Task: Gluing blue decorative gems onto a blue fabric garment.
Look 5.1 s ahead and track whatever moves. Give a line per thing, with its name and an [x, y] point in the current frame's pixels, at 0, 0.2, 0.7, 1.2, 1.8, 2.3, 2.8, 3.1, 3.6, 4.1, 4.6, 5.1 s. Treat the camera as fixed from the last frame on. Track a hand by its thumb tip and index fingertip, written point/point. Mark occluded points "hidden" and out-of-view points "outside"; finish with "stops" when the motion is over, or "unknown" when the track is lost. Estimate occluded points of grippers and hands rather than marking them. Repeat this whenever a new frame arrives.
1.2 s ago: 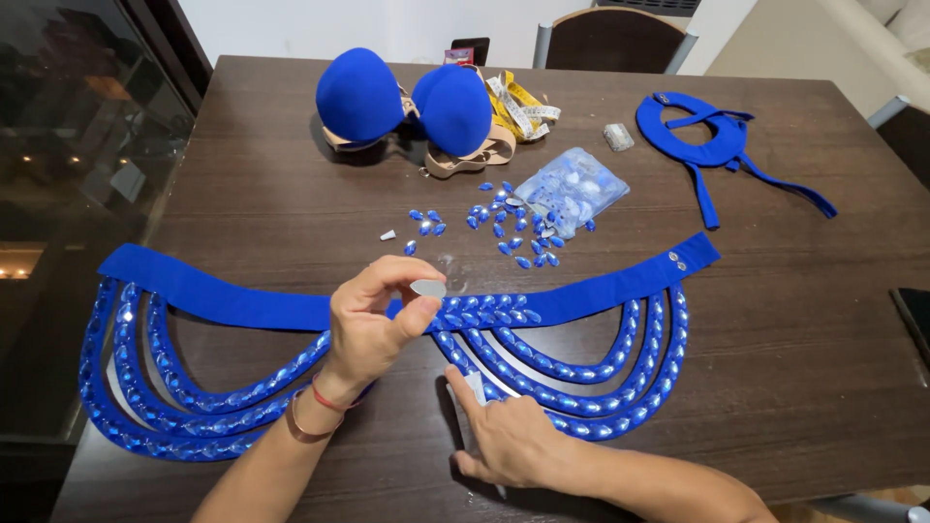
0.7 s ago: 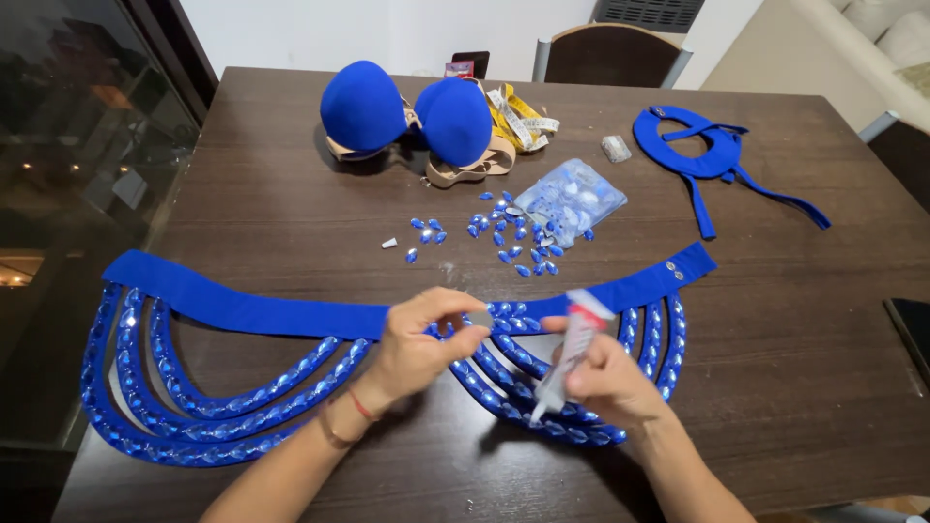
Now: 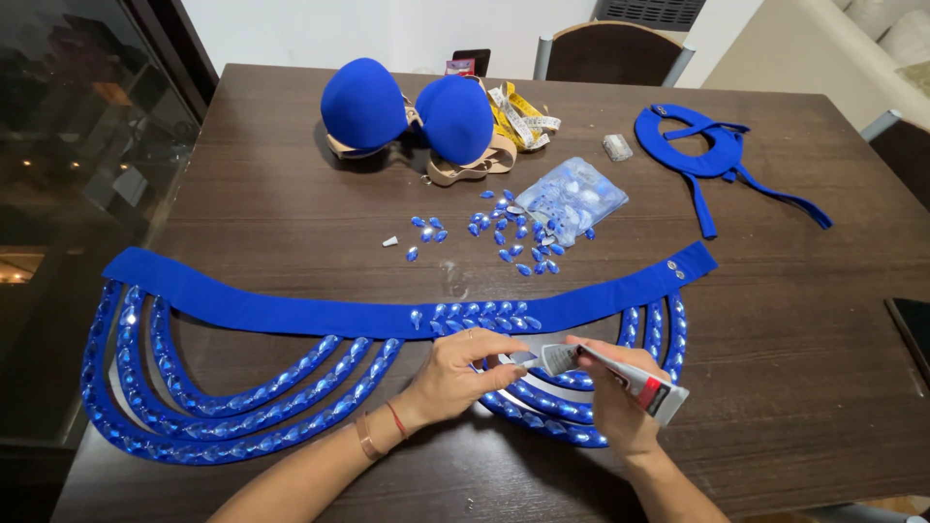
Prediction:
silver glue tube: [610, 372] [611, 374] [612, 317] [598, 313] [579, 316] [580, 318] [577, 320] [578, 320] [580, 321] [605, 309] [474, 443] [488, 458]
blue teardrop gem with silver back: [520, 357] [515, 361] [519, 360] [518, 345] [508, 337] [507, 338] [506, 339] [506, 339] [502, 336] [500, 336] [457, 316] hidden
left hand: [520, 371]/[525, 350] [522, 375]/[526, 354] [522, 371]/[523, 349] [521, 354]/[519, 332] [514, 347]/[508, 324] [512, 347]/[506, 324] [513, 346]/[507, 324] [513, 347]/[507, 326] [509, 343]/[502, 320] [507, 343]/[501, 322] [467, 322]/[453, 306] [495, 387]/[485, 380]
right hand: [587, 361]/[586, 351] [590, 353]/[583, 351] [649, 286]/[617, 278] [690, 248]/[639, 280] [659, 254]/[605, 298] [665, 258]/[604, 303] [665, 258]/[599, 305] [666, 257]/[602, 304] [668, 257]/[602, 307] [694, 255]/[635, 290] [459, 414]/[449, 403] [515, 417]/[506, 358]

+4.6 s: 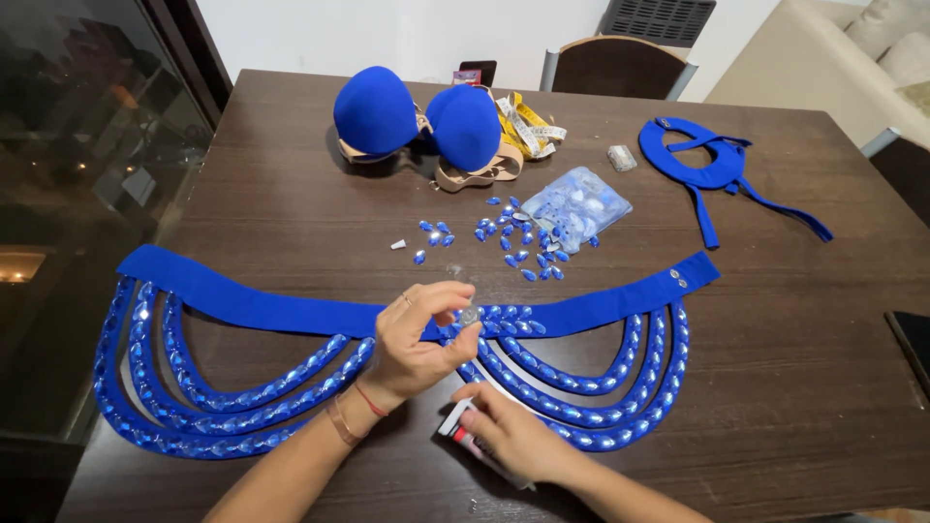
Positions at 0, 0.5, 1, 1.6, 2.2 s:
silver glue tube: [480, 443] [496, 455] stops
blue teardrop gem with silver back: [468, 315] hidden hidden [526, 390] [519, 399]
left hand: [478, 322]/[465, 306] [504, 387]/[494, 379] [504, 430]/[513, 405] [538, 410]/[533, 414] [518, 413]/[500, 409]
right hand: [465, 415]/[455, 404] [522, 417]/[512, 359] [506, 432]/[508, 414] [528, 408]/[535, 385] [524, 405]/[518, 383]

